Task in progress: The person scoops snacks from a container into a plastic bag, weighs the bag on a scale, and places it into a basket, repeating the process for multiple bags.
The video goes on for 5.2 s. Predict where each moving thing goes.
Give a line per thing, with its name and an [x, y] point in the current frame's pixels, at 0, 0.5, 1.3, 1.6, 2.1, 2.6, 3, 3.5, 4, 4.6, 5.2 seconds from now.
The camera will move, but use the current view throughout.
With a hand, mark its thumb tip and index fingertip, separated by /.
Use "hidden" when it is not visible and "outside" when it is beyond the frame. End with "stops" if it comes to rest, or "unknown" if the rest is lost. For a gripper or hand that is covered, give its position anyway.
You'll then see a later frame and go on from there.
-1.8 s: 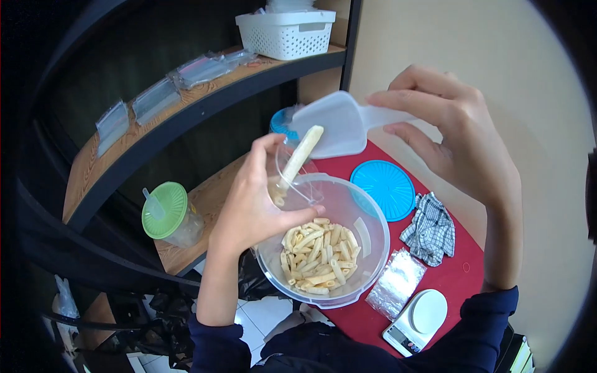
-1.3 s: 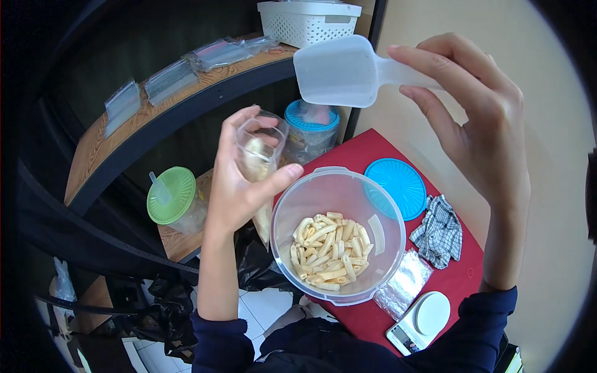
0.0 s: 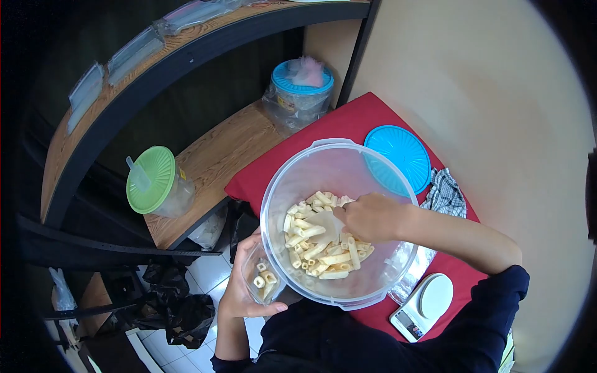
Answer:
translucent plastic scoop: [326, 225] [314, 226] [330, 203] [360, 176] [381, 149] [381, 148] [401, 133] [407, 122] [410, 126] [445, 112] [346, 215]
clear plastic zip bag: [262, 276] [265, 278] [230, 262] [258, 222] [318, 188] [314, 188] [315, 176] [319, 178] [325, 171] [339, 164] [350, 174]
left hand: [289, 310]/[264, 234] [290, 312]/[265, 234] [262, 285]/[223, 221] [301, 258]/[257, 171] [356, 233]/[328, 134] [360, 230]/[323, 128] [353, 220]/[322, 121] [366, 226]/[321, 124] [357, 212]/[320, 118] [380, 211]/[343, 97] [402, 222]/[356, 93]
right hand: [350, 226]/[347, 215] [339, 230]/[335, 219] [368, 222]/[362, 206] [410, 199]/[398, 177] [452, 166]/[431, 133] [446, 164]/[427, 135] [462, 153]/[445, 124] [465, 142]/[452, 113] [482, 157]/[471, 121] [515, 156]/[511, 112] [380, 222]/[373, 201]

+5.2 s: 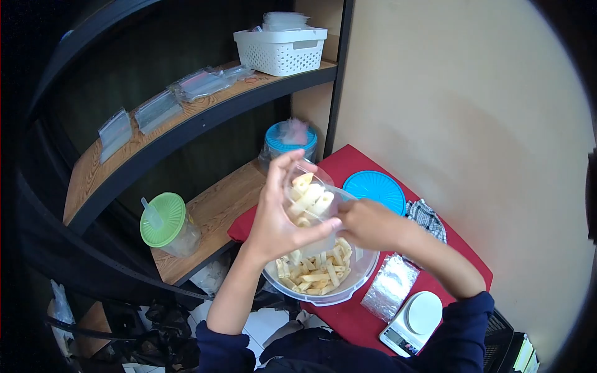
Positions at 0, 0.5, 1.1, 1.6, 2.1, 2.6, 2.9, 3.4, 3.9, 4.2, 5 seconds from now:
translucent plastic scoop: [322, 241] [313, 244] [304, 248] stops
clear plastic zip bag: [308, 199] [368, 228] [443, 293] [425, 309] [425, 311] [425, 310] [436, 308] [422, 310] [399, 307] [375, 305] [430, 310]
pale tube-shaped snack stick: hidden hidden hidden hidden hidden hidden hidden [432, 317] [450, 305] [373, 255] hidden
left hand: [335, 218]/[296, 147] [404, 250]/[358, 171] [438, 310]/[414, 245] [410, 301]/[402, 265] [401, 298]/[392, 265] [411, 308]/[402, 270] [431, 334]/[441, 287] [422, 321]/[435, 285] [406, 323]/[406, 281] [392, 323]/[374, 281] [415, 314]/[402, 271]
right hand: [342, 237]/[336, 223] [407, 258]/[414, 239] [474, 292]/[474, 286] [453, 313]/[454, 306] [470, 318]/[467, 309] [449, 315]/[451, 310] [446, 318]/[449, 316] [449, 316]/[452, 307] [468, 308]/[473, 298] [394, 264]/[400, 247] [453, 315]/[451, 313]

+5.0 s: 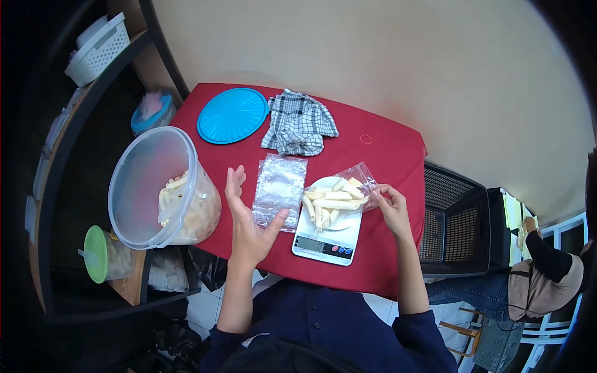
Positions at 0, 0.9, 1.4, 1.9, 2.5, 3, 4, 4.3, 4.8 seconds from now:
clear plastic zip bag: [337, 198] [337, 200] [337, 200] [366, 227] [457, 224] [412, 238] hidden hidden hidden
right hand: [373, 192]/[371, 191] [376, 192]/[377, 188] [371, 194]/[371, 194] [394, 223]/[396, 215] [478, 225]/[480, 222] [420, 243]/[420, 240] [365, 164]/[361, 149] [303, 146]/[299, 144] [273, 228]/[274, 213]

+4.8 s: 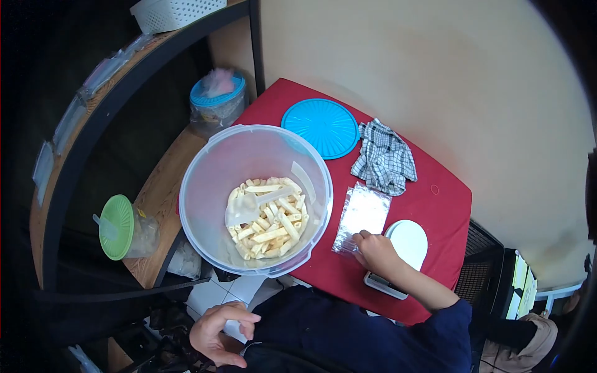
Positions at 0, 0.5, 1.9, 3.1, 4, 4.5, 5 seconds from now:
translucent plastic scoop: [246, 207] [246, 207] [246, 207] [244, 207] [280, 209] [269, 211] [258, 211]
clear plastic zip bag: [360, 220] [358, 238] [351, 287] [204, 286] [216, 269] stops
left hand: [246, 372]/[254, 316] [338, 272]/[337, 251] [358, 299]/[340, 263] [238, 298]/[182, 257] [249, 277]/[192, 243] stops
right hand: [354, 258]/[358, 244] [357, 245]/[358, 233] [367, 288]/[342, 290] [269, 186]/[261, 181] [298, 196]/[299, 197] [287, 203]/[287, 190] [273, 207]/[279, 198]

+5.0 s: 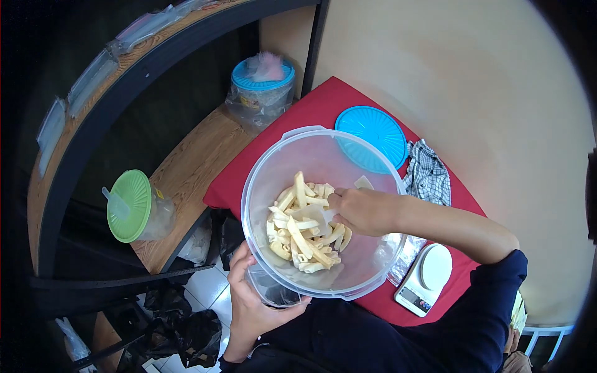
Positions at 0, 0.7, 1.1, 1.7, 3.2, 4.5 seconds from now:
translucent plastic scoop: [314, 220] [303, 224] [308, 222] [360, 190] [316, 206] [354, 180]
clear plastic zip bag: [275, 288] [274, 288] [254, 286] [237, 229] [236, 278] [256, 226]
left hand: [307, 296]/[253, 257] [308, 295]/[252, 257] [289, 296]/[232, 253] [267, 256]/[224, 178] [263, 307]/[228, 238] [284, 260]/[244, 172]
right hand: [336, 220]/[340, 210] [332, 219]/[337, 214] [340, 219]/[342, 213] [403, 188]/[396, 184] [335, 204]/[332, 191] [409, 176]/[385, 158]

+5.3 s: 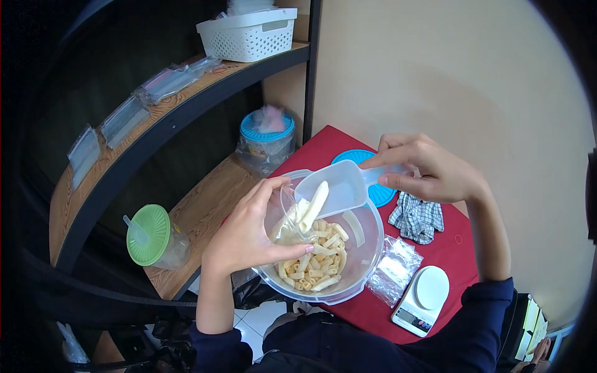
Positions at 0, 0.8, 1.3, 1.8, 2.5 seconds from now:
translucent plastic scoop: [340, 187] [358, 180] [347, 119] [317, 235] [305, 254]
clear plastic zip bag: [290, 219] [297, 216] [258, 194] [217, 274] [256, 302]
left hand: [309, 249]/[287, 179] [316, 249]/[293, 179] [295, 219]/[250, 145] [246, 299]/[206, 231] [279, 332]/[252, 265]
right hand: [384, 183]/[363, 169] [401, 177]/[384, 164] [415, 126]/[390, 106] [341, 227]/[333, 222] [333, 251]/[321, 247]

